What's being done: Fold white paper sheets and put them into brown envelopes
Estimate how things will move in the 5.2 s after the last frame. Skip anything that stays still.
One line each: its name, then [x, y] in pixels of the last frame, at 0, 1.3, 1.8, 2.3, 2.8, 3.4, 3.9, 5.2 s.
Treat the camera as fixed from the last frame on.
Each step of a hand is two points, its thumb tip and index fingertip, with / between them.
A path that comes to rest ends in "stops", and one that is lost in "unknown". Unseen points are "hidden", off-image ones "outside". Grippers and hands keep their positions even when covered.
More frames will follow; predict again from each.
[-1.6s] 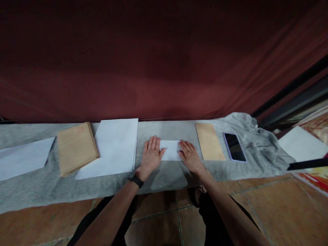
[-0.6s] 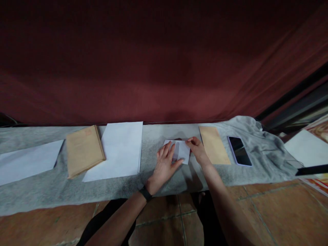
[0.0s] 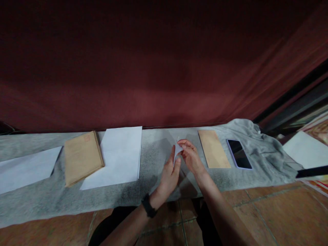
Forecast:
folded white paper sheet: [177, 152] [172, 159] [172, 159] [171, 160] [173, 157] [176, 157] [174, 160] [173, 160]
left hand: [181, 159]/[178, 149] [167, 164]/[167, 154] [170, 165]/[165, 152] [163, 158]/[161, 148] [163, 155]/[158, 144] [168, 157]/[162, 143] [164, 153]/[166, 143] [171, 164]/[165, 151]
right hand: [182, 145]/[180, 144] [176, 158]/[174, 150] [175, 162]/[176, 151] [176, 162]/[180, 150] [168, 169]/[171, 153] [187, 153]/[185, 151] [186, 160]/[185, 162] [177, 162]/[180, 150]

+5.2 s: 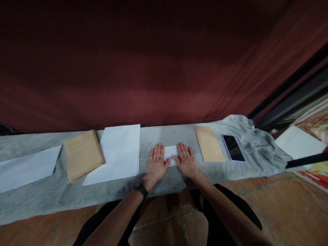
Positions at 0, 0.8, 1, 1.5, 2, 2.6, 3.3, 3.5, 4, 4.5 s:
left hand: [169, 159]/[163, 147] [165, 161]/[167, 152] [165, 161]/[166, 151] [164, 160]/[164, 150] [169, 162]/[169, 152] [171, 169]/[165, 156] [172, 159]/[172, 151] [165, 160]/[170, 154] [162, 166]/[158, 156] [161, 165]/[162, 155]
right hand: [175, 157]/[178, 146] [176, 156]/[180, 146] [176, 156]/[180, 146] [176, 156]/[180, 146] [175, 167]/[174, 156] [182, 159]/[180, 151] [181, 156]/[177, 153] [188, 160]/[188, 153] [187, 158]/[186, 152] [177, 165]/[176, 155]

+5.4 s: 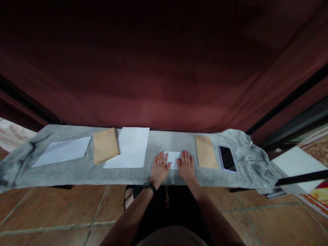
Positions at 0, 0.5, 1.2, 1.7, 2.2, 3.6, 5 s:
folded white paper sheet: [173, 161] [173, 160] [173, 160] [178, 155] [173, 161] [173, 162] [175, 158]
left hand: [169, 163]/[167, 154] [167, 168]/[165, 158] [167, 162]/[165, 157] [173, 162]/[170, 159] [161, 164]/[164, 152] [179, 174]/[180, 163] unknown
right hand: [178, 160]/[181, 153] [177, 171]/[181, 161] [177, 171]/[180, 161] [180, 161]/[174, 160] [184, 165]/[184, 160] [180, 167]/[178, 159] [171, 169]/[168, 161]

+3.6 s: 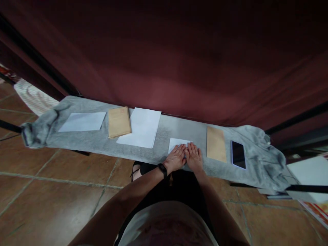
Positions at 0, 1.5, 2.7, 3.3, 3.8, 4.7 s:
right hand: [187, 153]/[186, 146] [179, 154]/[178, 146] [183, 153]/[186, 144] [176, 150]/[178, 143] [182, 152]/[186, 143] [191, 152]/[189, 146]

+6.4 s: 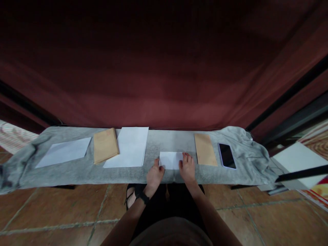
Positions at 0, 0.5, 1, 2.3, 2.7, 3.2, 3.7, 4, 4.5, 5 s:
left hand: [161, 168]/[159, 161] [175, 165]/[172, 155] [173, 165]/[171, 155] [165, 155]/[167, 154] [171, 161]/[173, 155] [172, 170]/[173, 161] [172, 167]/[173, 157] [169, 163]/[166, 152] [176, 170]/[176, 160] [172, 171]/[173, 160]
right hand: [181, 161]/[182, 154] [178, 166]/[177, 156] [180, 168]/[179, 159] [175, 165]/[173, 158] [175, 163]/[174, 156] [177, 155]/[175, 153] [176, 162]/[174, 155] [177, 162]/[179, 153] [179, 162]/[180, 153] [172, 170]/[174, 160]

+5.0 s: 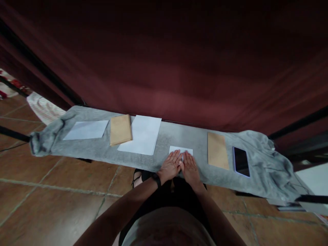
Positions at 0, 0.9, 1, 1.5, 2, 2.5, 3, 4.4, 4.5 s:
left hand: [180, 165]/[182, 155] [185, 164]/[184, 155] [186, 163]/[186, 153] [178, 156]/[177, 146] [192, 164]/[193, 155] [186, 160]/[185, 150] [178, 157]/[177, 147] [187, 168]/[187, 157] [186, 168]/[185, 155]
right hand: [181, 164]/[183, 155] [187, 164]/[190, 154] [187, 164]/[190, 154] [186, 164]/[188, 154] [185, 171]/[186, 161] [185, 169]/[187, 160] [186, 166]/[186, 158] stops

